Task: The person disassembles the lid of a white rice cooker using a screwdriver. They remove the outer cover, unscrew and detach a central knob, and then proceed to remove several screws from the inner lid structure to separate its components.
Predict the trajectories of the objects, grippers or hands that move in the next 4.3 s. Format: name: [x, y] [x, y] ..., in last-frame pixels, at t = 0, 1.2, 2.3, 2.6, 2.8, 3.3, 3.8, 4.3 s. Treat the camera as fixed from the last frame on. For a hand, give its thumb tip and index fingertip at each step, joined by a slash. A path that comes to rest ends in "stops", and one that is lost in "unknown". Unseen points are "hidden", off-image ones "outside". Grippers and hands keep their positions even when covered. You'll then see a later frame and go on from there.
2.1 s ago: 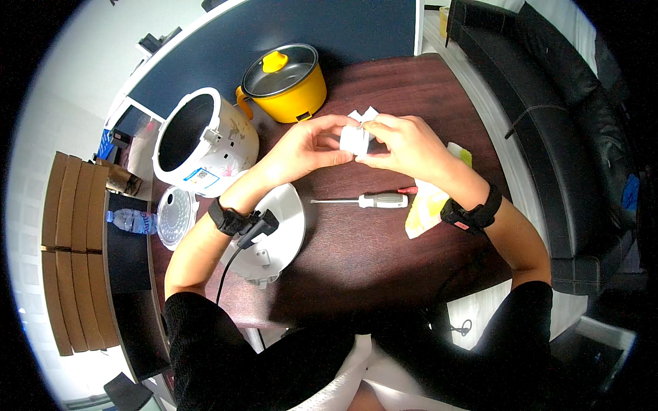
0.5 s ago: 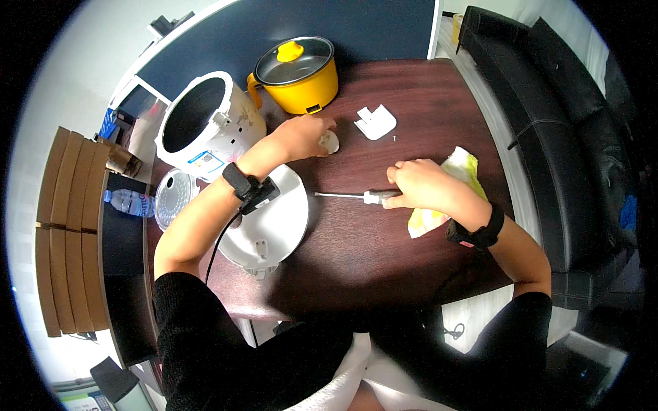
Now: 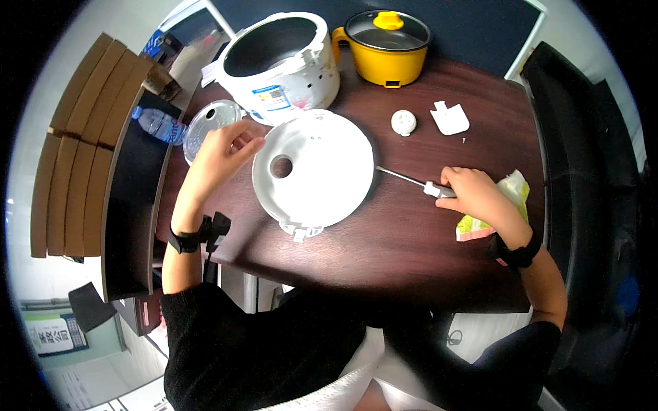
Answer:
grey-handled screwdriver: [428, 187] [406, 181] [357, 162] [358, 163] [358, 163] [367, 161] [355, 167] [351, 175]
white rice cooker lid cover: [314, 171] [327, 154] [308, 143] [308, 143] [310, 142] [306, 141] [302, 148] [300, 140]
left hand: [264, 142]/[262, 133] [280, 129]/[296, 123] [263, 127]/[280, 119] [260, 128]/[274, 111] [262, 130]/[274, 112] [271, 143]/[270, 115] [270, 153]/[271, 116] [262, 182]/[267, 109]
right hand: [442, 202]/[450, 187] [413, 185]/[406, 199] [364, 160]/[355, 180] [365, 161]/[356, 183] [364, 161]/[354, 183] [365, 166]/[367, 183] [360, 162]/[349, 185] [357, 166]/[343, 198]

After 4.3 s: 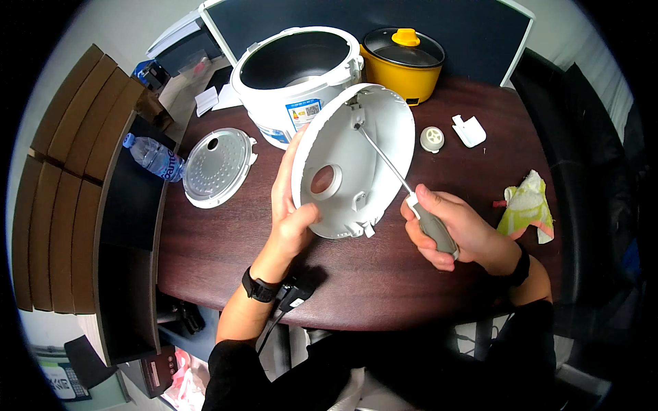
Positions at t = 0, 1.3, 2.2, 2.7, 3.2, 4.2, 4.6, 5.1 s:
grey-handled screwdriver: [411, 195] [458, 130] [420, 178] [403, 192] [404, 194] [404, 199] [406, 187] [405, 186]
white rice cooker lid cover: [354, 160] [367, 147] [352, 160] [351, 159] [352, 160] [344, 159] [336, 159] [339, 156]
left hand: [317, 211]/[307, 125] [295, 155]/[309, 125] [308, 160]/[315, 134] [310, 171]/[316, 138] [308, 183]/[315, 134] [306, 188]/[306, 129] [307, 190]/[302, 128] [301, 186]/[298, 126]
right hand: [421, 183]/[409, 220] [437, 139]/[443, 147] [425, 192]/[423, 183] [409, 211]/[407, 194] [406, 211]/[406, 193] [404, 202]/[416, 226] [399, 200]/[424, 196] [399, 193]/[419, 197]

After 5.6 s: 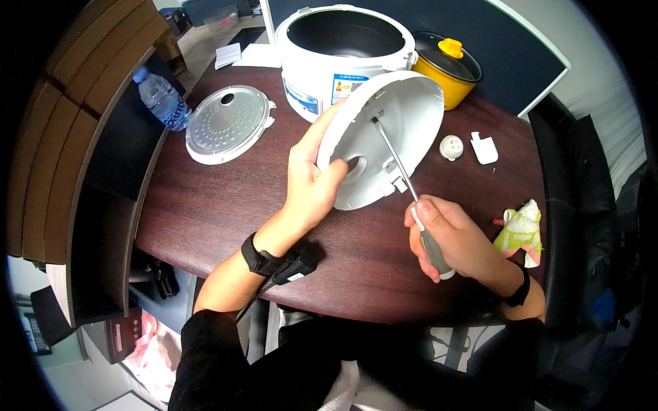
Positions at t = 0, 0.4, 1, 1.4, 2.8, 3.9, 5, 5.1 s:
grey-handled screwdriver: [416, 201] [419, 203] [425, 182] [418, 199] [418, 204] [426, 181] [407, 194] [409, 189]
right hand: [422, 197]/[410, 227] [425, 199]/[411, 228] [423, 187]/[430, 201] [431, 190]/[406, 216] [428, 194]/[408, 221] [426, 204]/[431, 198] [405, 219]/[416, 194] [409, 214]/[419, 187]

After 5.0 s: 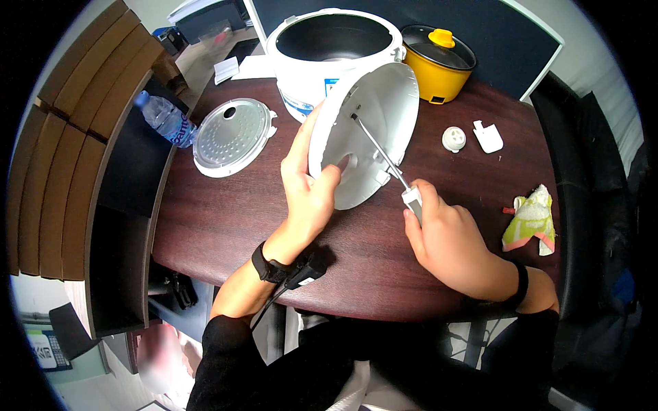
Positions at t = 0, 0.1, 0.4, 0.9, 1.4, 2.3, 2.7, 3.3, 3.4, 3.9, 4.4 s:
grey-handled screwdriver: [408, 190] [410, 185] [433, 160] [412, 192] [406, 200] [432, 173] [439, 163] [407, 197] [409, 191] [404, 199] [420, 178]
white rice cooker lid cover: [363, 135] [363, 136] [365, 139] [371, 136] [370, 135] [371, 138] [373, 139] [367, 130] [365, 125] [362, 119] [363, 127]
left hand: [333, 169]/[326, 106] [333, 167]/[325, 105] [333, 167]/[326, 105] [328, 166]/[324, 108] [328, 169]/[322, 110] [332, 172]/[329, 107] [328, 168]/[328, 108] [327, 168]/[312, 108] [325, 169]/[308, 107] [325, 172]/[305, 106] [324, 173]/[313, 107]
right hand: [408, 215]/[418, 190] [412, 210]/[420, 183] [447, 182]/[442, 149] [423, 204]/[408, 207] [422, 186]/[410, 234] [436, 170]/[441, 197] [442, 165]/[453, 189] [421, 179]/[406, 223] [421, 177]/[412, 220] [418, 182]/[404, 228] [426, 173]/[426, 198]

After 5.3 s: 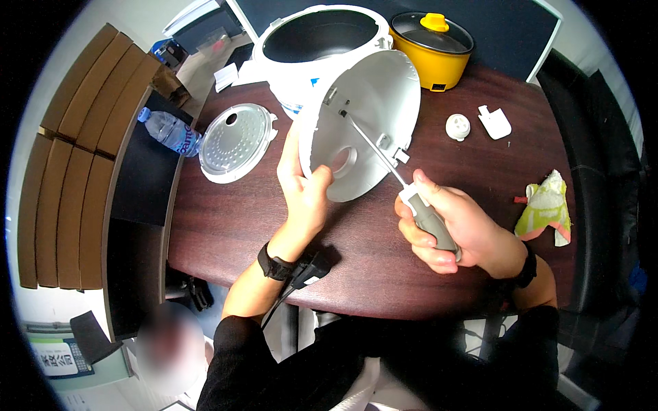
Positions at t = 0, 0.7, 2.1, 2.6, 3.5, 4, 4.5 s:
grey-handled screwdriver: [406, 188] [408, 185] [413, 185] [423, 168] [413, 177] [432, 181] [414, 195]
white rice cooker lid cover: [359, 125] [361, 125] [360, 127] [365, 131] [358, 127] [374, 131] [368, 128]
right hand: [418, 170]/[407, 218] [420, 167]/[409, 215] [423, 167]/[415, 211] [428, 167]/[436, 188] [418, 177]/[416, 203] [438, 183]/[437, 210] [427, 181]/[413, 225]

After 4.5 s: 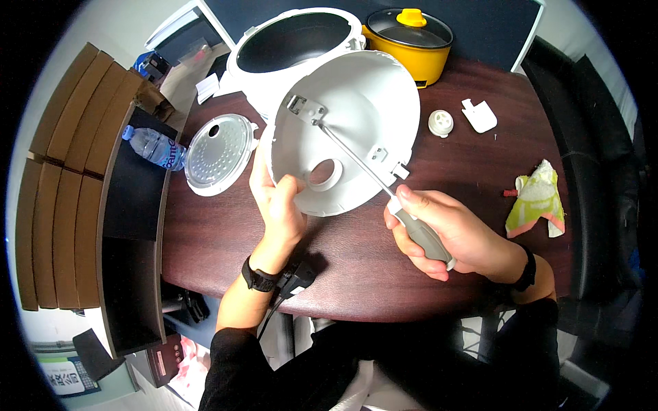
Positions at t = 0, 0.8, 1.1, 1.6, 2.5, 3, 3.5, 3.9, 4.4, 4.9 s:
grey-handled screwdriver: [393, 199] [415, 172] [413, 182] [395, 195] [461, 156] [462, 192] [392, 189] [389, 181] [411, 136] [400, 175]
left hand: [294, 179]/[282, 123] [298, 184]/[282, 126] [295, 178]/[277, 125] [294, 177]/[278, 124] [295, 172]/[284, 119] [302, 166]/[303, 126] [303, 161]/[309, 129] [304, 162]/[313, 133] [301, 159]/[310, 131] [301, 160]/[308, 128]
right hand: [405, 184]/[393, 230] [409, 187]/[424, 178] [412, 189]/[416, 212] [404, 182]/[397, 228] [455, 167]/[472, 181] [460, 200]/[466, 212] [401, 177]/[390, 210] [398, 170]/[386, 204] [409, 146]/[421, 126] [408, 165]/[400, 195]

